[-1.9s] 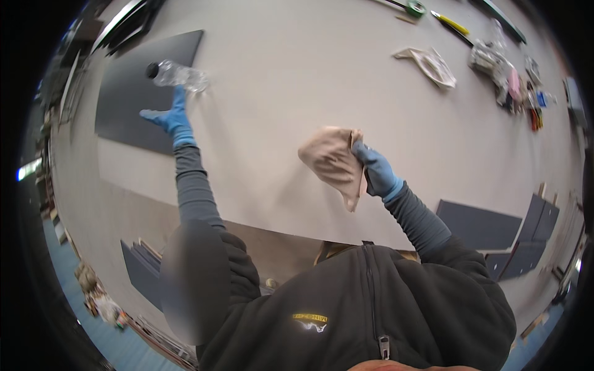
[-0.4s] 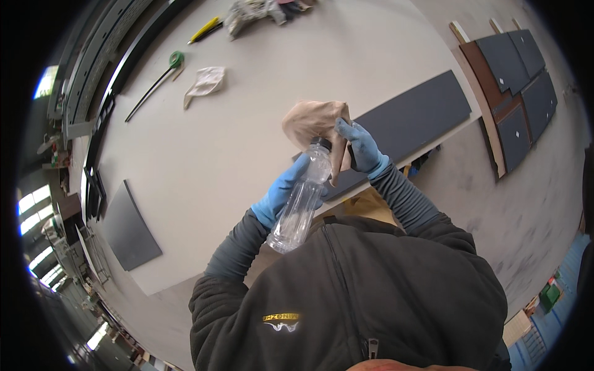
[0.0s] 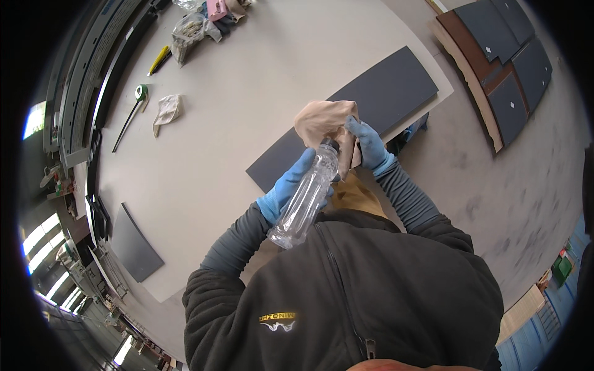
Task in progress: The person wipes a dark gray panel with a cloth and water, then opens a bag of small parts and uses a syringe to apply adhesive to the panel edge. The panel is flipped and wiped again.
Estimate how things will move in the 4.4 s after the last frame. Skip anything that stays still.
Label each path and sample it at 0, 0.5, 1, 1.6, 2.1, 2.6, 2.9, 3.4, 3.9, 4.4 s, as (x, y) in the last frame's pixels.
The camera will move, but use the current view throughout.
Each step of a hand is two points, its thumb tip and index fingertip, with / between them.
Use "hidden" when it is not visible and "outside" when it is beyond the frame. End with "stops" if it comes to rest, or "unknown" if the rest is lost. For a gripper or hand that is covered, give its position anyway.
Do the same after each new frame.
beige wiping cloth: (325, 122) (329, 121) (407, 72) (397, 74) (283, 144) (287, 154) (279, 150) (305, 163) (421, 90) (438, 83)
clear plastic bottle with black cap: (306, 197) (313, 189) (236, 88) (232, 84) stops
long dark gray panel: (362, 109) (362, 109) (362, 109) (362, 109) (349, 124) (347, 118) (348, 116) (347, 119) (341, 125) (340, 126)
left hand: (305, 149)/(332, 168) (320, 151)/(336, 160) (251, 82)/(221, 74) (268, 169)/(234, 163) (301, 198)/(266, 182) (295, 191)/(269, 181) (289, 188)/(274, 181) (261, 164)/(252, 148) stops
right hand: (350, 115)/(329, 118) (351, 115)/(332, 117) (417, 77)/(414, 63) (375, 92)/(378, 72) (267, 184)/(255, 165) (281, 192)/(263, 178) (270, 192)/(257, 177) (302, 198)/(288, 190) (400, 105)/(409, 87) (418, 88)/(427, 74)

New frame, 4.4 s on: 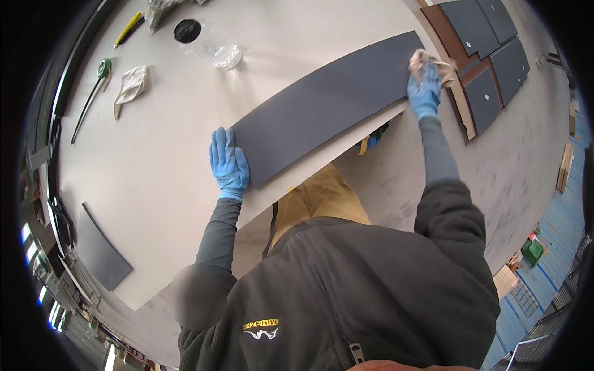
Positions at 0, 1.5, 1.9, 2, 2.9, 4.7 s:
beige wiping cloth: (431, 68) (370, 104) (427, 69) (388, 86) (314, 117) (314, 117)
long dark gray panel: (325, 104) (330, 98) (329, 99) (329, 100) (354, 89) (354, 89)
right hand: (412, 71)/(422, 58) (353, 125)/(357, 110) (407, 73)/(421, 60) (362, 97)/(372, 76) (420, 81)/(418, 83) (398, 98)/(396, 99)

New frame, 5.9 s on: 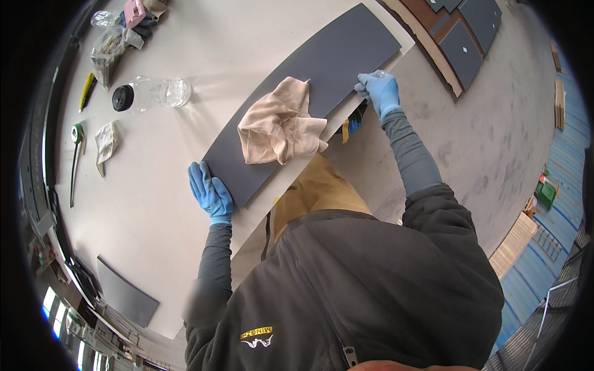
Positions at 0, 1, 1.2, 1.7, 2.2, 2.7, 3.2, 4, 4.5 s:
beige wiping cloth: (280, 124) (280, 124) (280, 124) (280, 124) (280, 124) (280, 124) (279, 118) (288, 115) (351, 42)
right hand: (359, 77)/(359, 80) (340, 101)/(341, 101) (345, 96)/(345, 97) (346, 96)/(345, 97) (347, 96)/(347, 97) (341, 102)/(341, 104) (274, 169)/(267, 141) (295, 146)/(288, 127) (358, 75)/(365, 56)

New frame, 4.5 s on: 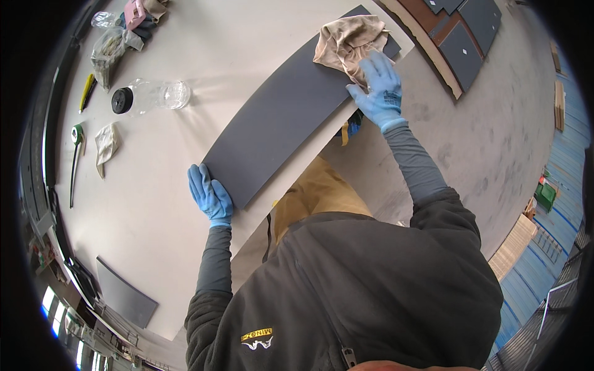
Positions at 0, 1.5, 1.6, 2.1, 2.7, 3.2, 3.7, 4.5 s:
beige wiping cloth: (351, 45) (359, 32) (359, 32) (358, 31) (357, 31) (301, 79) (380, 29) (354, 26)
long dark gray panel: (292, 105) (292, 105) (292, 105) (292, 105) (292, 105) (264, 134) (286, 115) (286, 111)
right hand: (358, 78)/(364, 59) (361, 78)/(380, 48) (361, 79)/(378, 49) (361, 78)/(377, 48) (360, 76)/(377, 48) (283, 121)/(278, 95) (339, 40)/(343, 21) (316, 44)/(320, 20)

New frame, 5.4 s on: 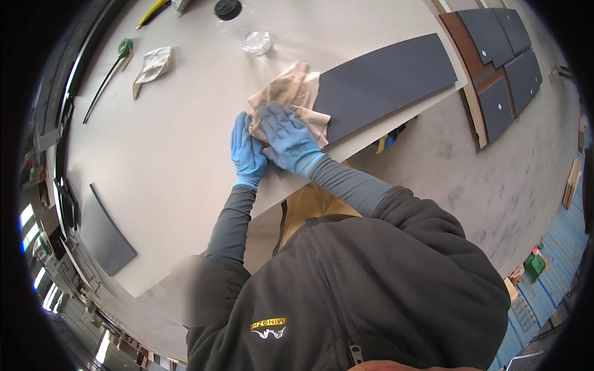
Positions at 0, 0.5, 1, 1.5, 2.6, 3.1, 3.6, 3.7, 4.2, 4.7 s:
beige wiping cloth: (291, 102) (264, 108) (295, 127) (305, 121) (354, 70) (369, 79) (379, 78) (385, 75) (400, 78) (385, 80)
clear plastic bottle with black cap: (244, 27) (244, 27) (244, 27) (244, 27) (244, 27) (244, 27) (289, 47) (325, 97) (384, 146) (372, 146)
left hand: (256, 138)/(248, 119) (289, 171)/(274, 157) (282, 171)/(269, 158) (257, 149)/(250, 131) (343, 75)/(349, 73) (286, 58)/(238, 50) (309, 53)/(293, 32) (339, 91)/(330, 80) (387, 117)/(385, 139) (377, 117)/(374, 131)
right hand: (266, 151)/(263, 118) (258, 140)/(245, 122) (303, 161)/(288, 147) (316, 148)/(308, 140) (373, 75)/(366, 58) (386, 71)/(374, 64) (388, 83)/(388, 73) (395, 79)/(389, 78) (419, 80)/(398, 86) (400, 81)/(383, 81)

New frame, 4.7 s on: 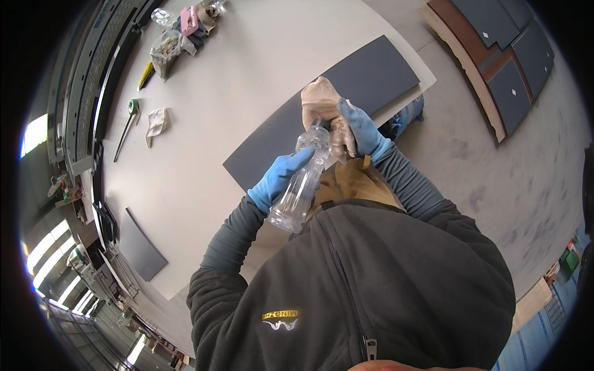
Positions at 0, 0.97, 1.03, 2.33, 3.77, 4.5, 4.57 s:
beige wiping cloth: (325, 109) (334, 86) (326, 83) (269, 162) (396, 85) (332, 114) (316, 131)
clear plastic bottle with black cap: (301, 181) (196, 137) (190, 137) stops
left hand: (305, 153)/(317, 161) (211, 134)/(201, 127) (202, 131)/(189, 125) (241, 157)/(234, 148) stops
right hand: (336, 107)/(327, 109) (330, 98)/(331, 83) (321, 103)/(324, 84) (273, 185)/(265, 172) (384, 99)/(386, 82) (341, 113)/(351, 96) (313, 153)/(318, 130)

